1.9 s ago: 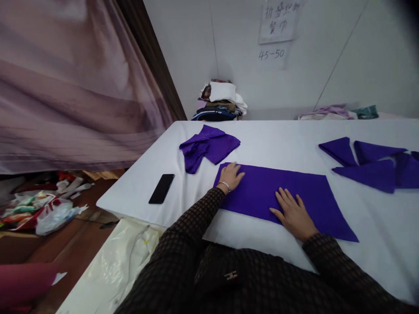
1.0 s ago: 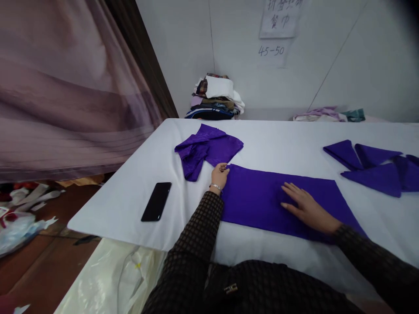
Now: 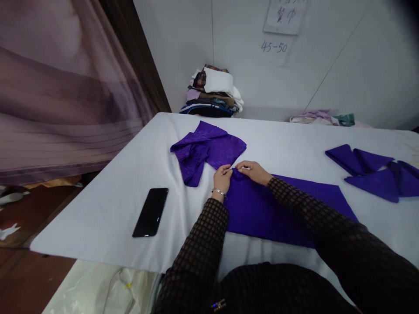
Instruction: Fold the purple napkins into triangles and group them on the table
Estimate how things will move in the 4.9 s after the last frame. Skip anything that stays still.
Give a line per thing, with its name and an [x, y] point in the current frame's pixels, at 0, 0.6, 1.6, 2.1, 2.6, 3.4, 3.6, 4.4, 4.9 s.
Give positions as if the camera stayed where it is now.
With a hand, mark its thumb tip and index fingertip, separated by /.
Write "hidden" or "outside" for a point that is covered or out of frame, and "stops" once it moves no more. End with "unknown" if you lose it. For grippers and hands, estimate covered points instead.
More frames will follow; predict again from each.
left hand: [232, 171]/[231, 166] [233, 170]/[232, 166] [232, 197]/[229, 194] [229, 198]/[226, 204] [224, 219]/[221, 226] [244, 190]/[235, 177] [244, 189]/[234, 176] [263, 217]/[255, 198] [267, 214]/[258, 196]
right hand: [239, 170]/[237, 171] [237, 169]/[234, 168] [235, 169]/[232, 167] [235, 171]/[231, 168] [234, 171]/[230, 169] [251, 192]/[247, 179] [292, 197]/[290, 183] [285, 231]/[284, 206] [363, 237]/[370, 221]

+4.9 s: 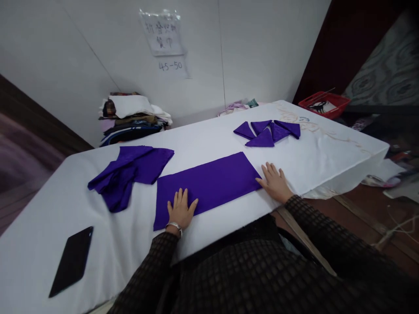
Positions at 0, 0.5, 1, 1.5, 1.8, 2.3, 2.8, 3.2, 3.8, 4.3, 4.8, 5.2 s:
left hand: [196, 199]/[188, 189] [207, 193]/[201, 184] [163, 207]/[152, 202] [188, 198]/[181, 190] [167, 205]/[158, 197] [200, 180]/[194, 172] [188, 177]/[185, 172] [172, 178]/[170, 177] [165, 173]/[162, 169] [193, 197]/[189, 185] [176, 215]/[180, 201] [165, 218]/[170, 213]
right hand: [255, 179]/[259, 166] [233, 185]/[232, 174] [251, 181]/[253, 170] [226, 192]/[225, 180] [252, 182]/[253, 171] [206, 176]/[206, 166] [239, 159]/[240, 152] [240, 157]/[237, 154] [223, 152]/[220, 146] [221, 181]/[219, 170] [246, 181]/[242, 170] [199, 216]/[190, 199]

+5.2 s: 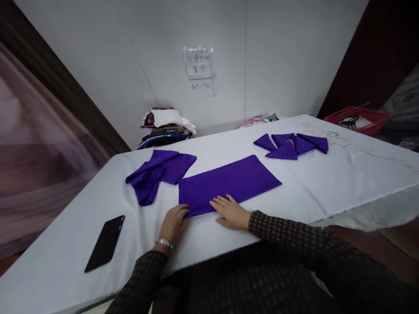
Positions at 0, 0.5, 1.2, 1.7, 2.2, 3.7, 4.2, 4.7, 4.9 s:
purple cloth napkin: [225, 184] [231, 205] [250, 188] [253, 190] [253, 187] [247, 187] [248, 187] [248, 186] [244, 186]
left hand: [185, 217]/[190, 213] [206, 220]/[208, 214] [226, 184]/[225, 179] [236, 176]/[233, 172] [238, 176]/[236, 175] [229, 173]/[228, 168] [232, 175]/[230, 167] [252, 210]/[254, 205] [237, 203]/[242, 203]
right hand: [217, 221]/[210, 202] [218, 223]/[213, 226] [268, 183]/[265, 180] [273, 179]/[271, 175] [271, 180]/[270, 175] [273, 178]/[276, 166] [274, 174]/[275, 164] [274, 175]/[271, 169] [273, 182]/[268, 176]

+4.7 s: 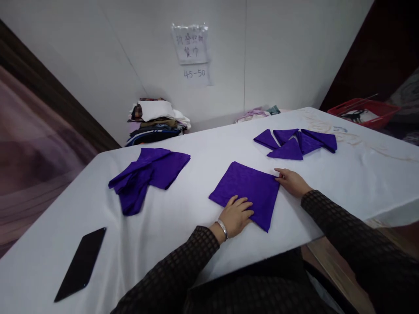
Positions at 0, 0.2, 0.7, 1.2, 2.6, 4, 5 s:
purple cloth napkin: [248, 191] [244, 191] [237, 195] [240, 196] [240, 196] [240, 191] [232, 189]
left hand: [253, 221]/[255, 214] [236, 212]/[241, 211] [226, 195]/[222, 185] [229, 192]/[221, 181] [216, 189]/[213, 180] [230, 226]/[233, 220] [218, 215]/[222, 205]
right hand: [276, 178]/[273, 171] [275, 187]/[271, 178] [246, 194]/[240, 181] [235, 178]/[235, 167] [217, 196]/[214, 183] [284, 204]/[274, 197] [265, 215]/[253, 211]

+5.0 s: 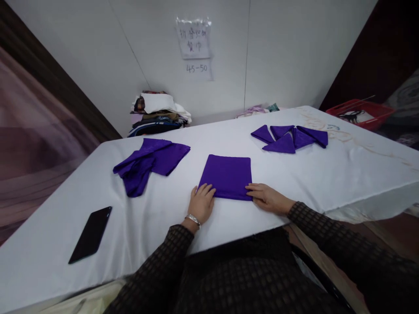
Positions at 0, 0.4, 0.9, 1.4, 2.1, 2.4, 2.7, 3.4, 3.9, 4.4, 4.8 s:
purple cloth napkin: [227, 176] [225, 176] [228, 176] [227, 179] [224, 181] [222, 179] [220, 178] [220, 179] [229, 190] [217, 189] [219, 191]
left hand: [214, 198]/[218, 191] [239, 197]/[241, 196] [244, 202]/[244, 195] [233, 205]/[237, 201] [204, 204]/[207, 194] [199, 199]/[199, 189] [198, 198]/[197, 189] [196, 199]/[198, 192] [195, 203]/[203, 198] [182, 184]/[179, 179] [188, 183]/[186, 182]
right hand: [256, 199]/[245, 196] [256, 202]/[245, 194] [253, 197]/[246, 196] [247, 211]/[238, 196] [232, 188]/[235, 192] [223, 171]/[224, 171] [221, 170]/[223, 169] [224, 174]/[225, 173] [245, 216]/[233, 220] [209, 231]/[202, 225] [226, 165]/[221, 163]

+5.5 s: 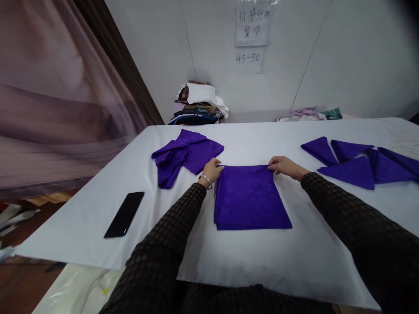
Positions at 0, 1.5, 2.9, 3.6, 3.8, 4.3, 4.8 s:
purple cloth napkin: [249, 195] [251, 192] [253, 188] [260, 212] [261, 217] stops
left hand: [223, 168]/[221, 164] [228, 205]/[231, 201] [265, 213]/[267, 214] [235, 243]/[236, 231] [209, 211]/[209, 207] [220, 201]/[219, 203] [221, 204]/[221, 213]
right hand: [268, 169]/[267, 169] [225, 174]/[226, 165] [299, 225]/[283, 207] [282, 244]/[269, 239] [285, 255]/[265, 248] [282, 275]/[265, 247] [291, 197]/[289, 196]

